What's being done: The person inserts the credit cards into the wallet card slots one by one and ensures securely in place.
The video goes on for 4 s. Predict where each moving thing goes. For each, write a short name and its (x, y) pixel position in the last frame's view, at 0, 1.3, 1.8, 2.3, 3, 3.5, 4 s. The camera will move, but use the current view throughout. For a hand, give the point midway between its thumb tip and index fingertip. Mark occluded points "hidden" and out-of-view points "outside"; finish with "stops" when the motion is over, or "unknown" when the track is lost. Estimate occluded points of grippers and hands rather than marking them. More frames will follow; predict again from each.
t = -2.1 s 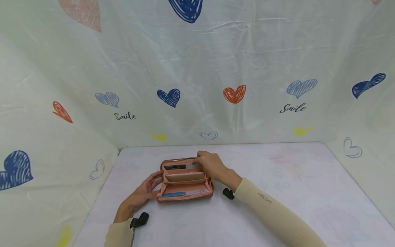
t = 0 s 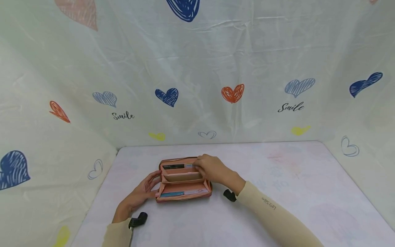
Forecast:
right hand: (192, 168) (211, 171) (232, 174) (249, 176) (267, 176) (276, 177) (281, 176)

